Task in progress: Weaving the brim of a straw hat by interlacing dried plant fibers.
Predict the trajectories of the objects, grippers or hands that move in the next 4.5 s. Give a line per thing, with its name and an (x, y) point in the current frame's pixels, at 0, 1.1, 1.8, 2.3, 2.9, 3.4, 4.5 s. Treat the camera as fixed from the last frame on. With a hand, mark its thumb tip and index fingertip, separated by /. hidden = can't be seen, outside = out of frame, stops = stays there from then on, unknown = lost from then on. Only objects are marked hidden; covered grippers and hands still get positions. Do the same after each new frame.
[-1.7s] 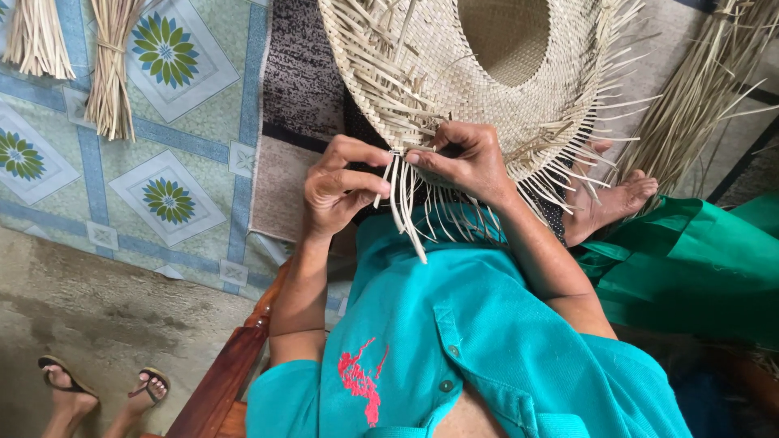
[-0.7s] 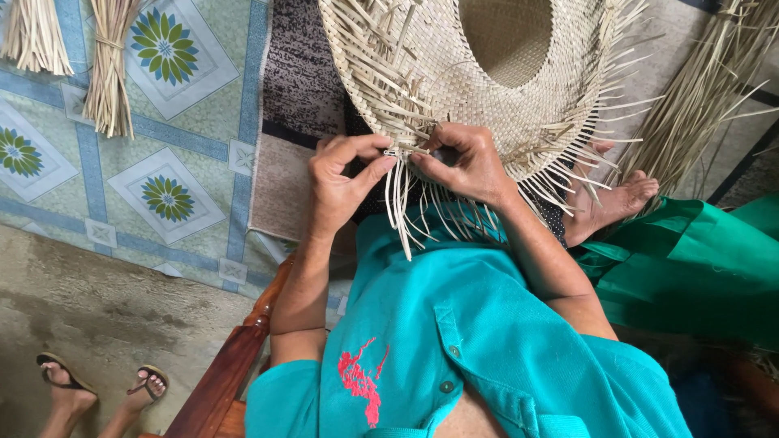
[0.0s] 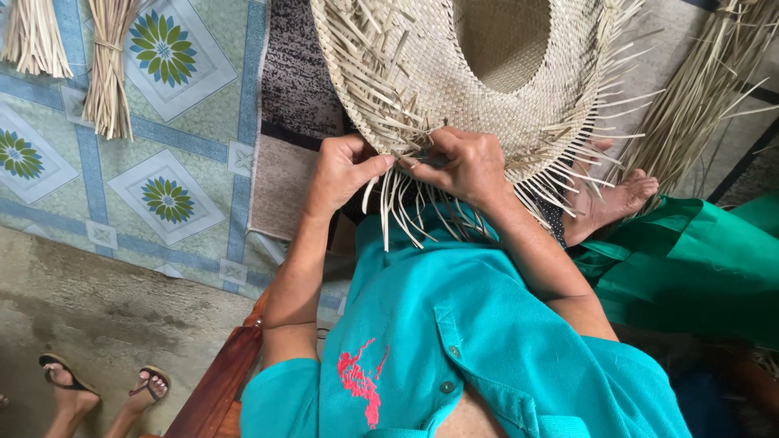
partly woven straw hat: (470, 75) (472, 69) (470, 67) (473, 68) (467, 62) (466, 63) (467, 35)
left hand: (393, 159)/(381, 168) (387, 144)/(388, 156) (397, 139)/(402, 147) (384, 141)/(388, 161) (381, 161)/(389, 165) (381, 163)/(379, 155) (406, 163)/(392, 154)
right hand: (409, 163)/(440, 160) (426, 154)/(444, 161) (422, 152)/(440, 161) (410, 149)/(434, 160) (406, 157)/(434, 162) (406, 157)/(427, 163) (410, 162)/(433, 159)

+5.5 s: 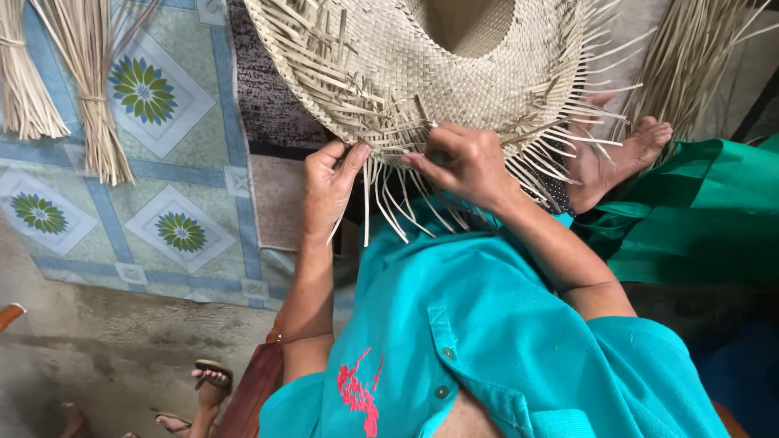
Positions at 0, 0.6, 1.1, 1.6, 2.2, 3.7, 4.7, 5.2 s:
partly woven straw hat: (426, 63) (425, 69) (424, 68) (423, 69) (414, 76) (421, 102) (486, 140) (495, 148)
left hand: (362, 150)/(367, 152) (367, 143)/(372, 153) (367, 147)/(370, 166) (370, 160)/(361, 165) (362, 189)/(368, 187) (345, 251)/(339, 246) (389, 270)/(383, 268) (408, 249)/(405, 245)
right hand: (406, 158)/(433, 161) (397, 153)/(421, 160) (396, 151)/(422, 157) (384, 160)/(414, 155) (379, 185)/(399, 183) (375, 245)/(405, 242) (425, 237)/(450, 233) (436, 235)/(457, 232)

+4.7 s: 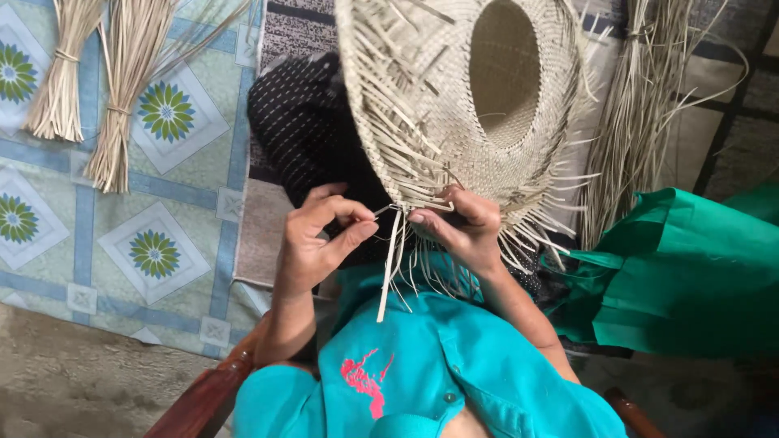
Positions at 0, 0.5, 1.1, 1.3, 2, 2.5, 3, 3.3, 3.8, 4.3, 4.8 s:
partly woven straw hat: (469, 107) (477, 126) (472, 128) (472, 131) (470, 113) (478, 129) (478, 143) stops
left hand: (374, 223)/(368, 219) (394, 215)/(391, 209) (401, 217)/(397, 213) (405, 213)/(400, 196) (401, 205)/(381, 204) (407, 203)/(406, 192) (405, 194)/(397, 189) (419, 203)/(415, 189) (417, 190)/(408, 191) (410, 192)/(408, 197) (407, 189)/(408, 201)
right hand: (411, 214)/(434, 212) (421, 219)/(441, 218) (417, 220)/(438, 228) (416, 218)/(432, 225) (425, 213)/(417, 210) (442, 223)/(416, 210) (476, 234)/(443, 213) (482, 233)/(453, 214) (492, 256)/(468, 254) (450, 219)/(429, 208) (448, 217)/(430, 208)

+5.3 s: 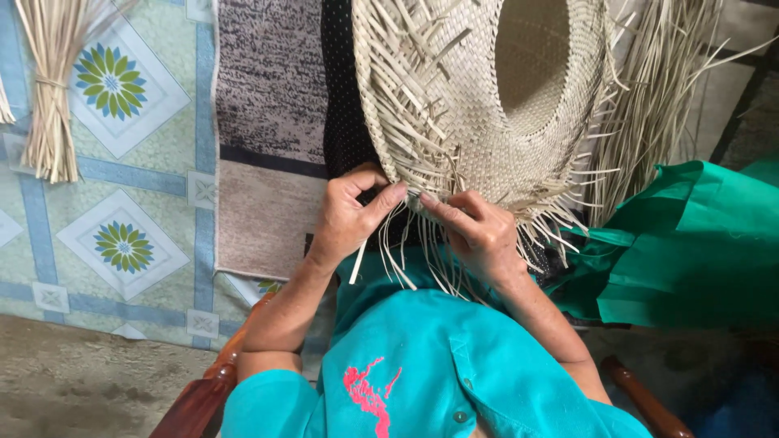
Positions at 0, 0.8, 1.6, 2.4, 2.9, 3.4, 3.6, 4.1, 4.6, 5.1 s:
partly woven straw hat: (487, 102) (485, 103) (480, 106) (483, 109) (482, 111) (481, 112) (481, 111) (497, 71) stops
left hand: (403, 187)/(399, 197) (406, 179)/(397, 202) (415, 199)/(412, 210) (377, 280)/(391, 273) (383, 290)/(395, 283) (398, 204)/(391, 193) (399, 204)/(390, 195) (414, 211)/(398, 207) (409, 195)/(399, 197) (390, 182)/(380, 181)
right hand: (448, 209)/(427, 201) (445, 208)/(425, 203) (431, 200)/(429, 203) (433, 204)/(428, 203) (429, 201)/(427, 204) (425, 203)/(426, 205) (427, 206)/(423, 206) (434, 212)/(432, 212) (446, 219)/(430, 209) (495, 225)/(469, 203)

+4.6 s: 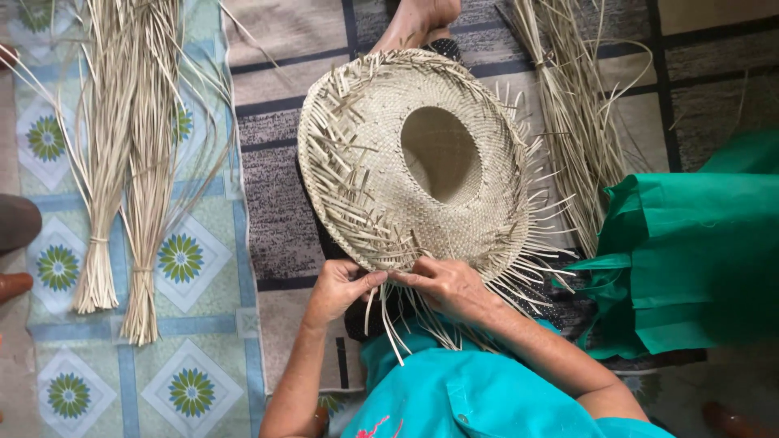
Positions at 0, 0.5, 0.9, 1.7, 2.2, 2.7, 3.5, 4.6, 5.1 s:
partly woven straw hat: (416, 165) (418, 166) (414, 169) (414, 193) (414, 190) (416, 189) (409, 194) stops
left hand: (385, 272)/(380, 277) (372, 267)/(366, 269) (384, 260)/(379, 256) (376, 268)/(376, 275) (376, 263)/(382, 274) (372, 274)/(384, 285) (363, 272)/(376, 268) (377, 272)/(370, 261) (381, 268)/(373, 273)
right hand: (418, 283)/(399, 277) (465, 277)/(432, 265) (482, 284)/(471, 278) (420, 274)/(398, 269) (415, 269)/(399, 271) (407, 272)/(390, 271) (401, 272)/(399, 274) (397, 272)/(395, 272) (402, 273)/(391, 267)

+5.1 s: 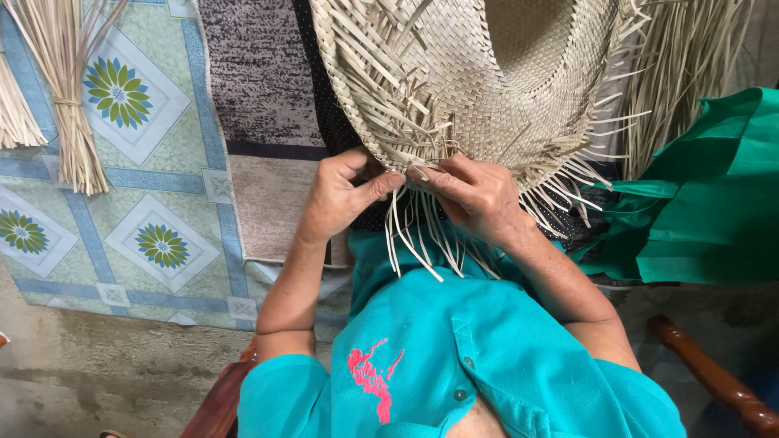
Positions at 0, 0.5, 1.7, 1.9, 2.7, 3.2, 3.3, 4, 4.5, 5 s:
left hand: (405, 173)/(391, 176) (392, 164)/(385, 159) (391, 165)/(397, 182) (389, 171)/(396, 188) (387, 171)/(405, 185) (388, 186)/(396, 190) (391, 209)/(396, 207) (396, 186)/(386, 175) (400, 184)/(373, 175) (405, 169)/(390, 169)
right hand: (429, 182)/(418, 173) (483, 179)/(446, 170) (441, 182)/(415, 179) (441, 182)/(416, 181) (426, 179)/(423, 178) (429, 181)/(432, 180) (431, 182)/(430, 180) (427, 184)/(427, 183) (427, 180)/(422, 181) (450, 184)/(415, 178)

